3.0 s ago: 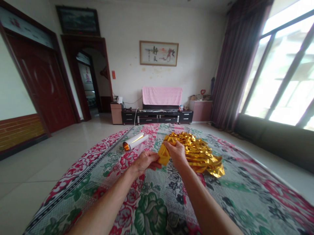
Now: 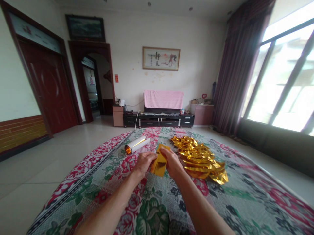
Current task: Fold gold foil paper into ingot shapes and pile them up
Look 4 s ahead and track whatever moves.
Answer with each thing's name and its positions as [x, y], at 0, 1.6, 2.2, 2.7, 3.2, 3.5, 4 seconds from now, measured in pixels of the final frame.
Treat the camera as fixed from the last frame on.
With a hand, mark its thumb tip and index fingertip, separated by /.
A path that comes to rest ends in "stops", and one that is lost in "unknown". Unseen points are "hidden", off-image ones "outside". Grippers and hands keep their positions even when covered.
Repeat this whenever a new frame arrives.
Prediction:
left hand: [158, 155]/[158, 158] [157, 153]/[156, 157] [157, 153]/[156, 159] [152, 148]/[156, 155] [160, 159]/[160, 153] [159, 158]/[158, 153] [158, 156]/[157, 153]

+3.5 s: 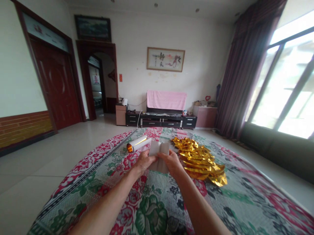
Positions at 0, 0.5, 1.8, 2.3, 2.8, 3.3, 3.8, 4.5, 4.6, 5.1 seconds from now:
gold foil sheet with white back: [159, 157] [159, 158] [156, 158] [157, 159] [151, 162] [155, 160] [157, 162] [153, 163] stops
left hand: [159, 157]/[159, 152] [158, 156]/[158, 153] [156, 150]/[157, 153] [159, 157]/[159, 156] [152, 162]/[153, 155] [150, 156]/[152, 154] [152, 164]/[154, 165] [149, 167]/[150, 167] [148, 167]/[150, 167] [151, 168]/[149, 166]
right hand: [159, 153]/[160, 151] [159, 153]/[160, 150] [162, 150]/[160, 148] [163, 147]/[163, 145] [163, 157]/[160, 152] [165, 159]/[163, 155] [165, 161]/[164, 157] [158, 164]/[156, 164] [157, 164]/[156, 164] [155, 166]/[156, 163]

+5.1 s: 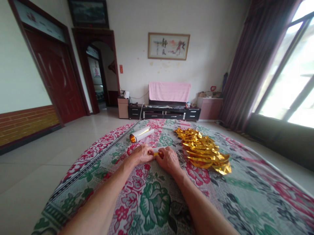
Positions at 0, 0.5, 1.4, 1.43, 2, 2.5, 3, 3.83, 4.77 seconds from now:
left hand: [154, 157]/[153, 156] [149, 159]/[150, 156] [150, 157]/[150, 156] [150, 157]/[150, 156] [150, 158]/[149, 153] [146, 152]/[145, 153] [147, 149]/[146, 148] [149, 152]/[150, 149] [150, 152]/[152, 148]
right hand: [158, 156]/[159, 153] [166, 154]/[162, 153] [169, 154]/[164, 155] [169, 154]/[164, 155] [162, 152]/[159, 149] [157, 156]/[154, 157] [155, 156]/[154, 157] [158, 157]/[156, 159] [162, 156]/[158, 157]

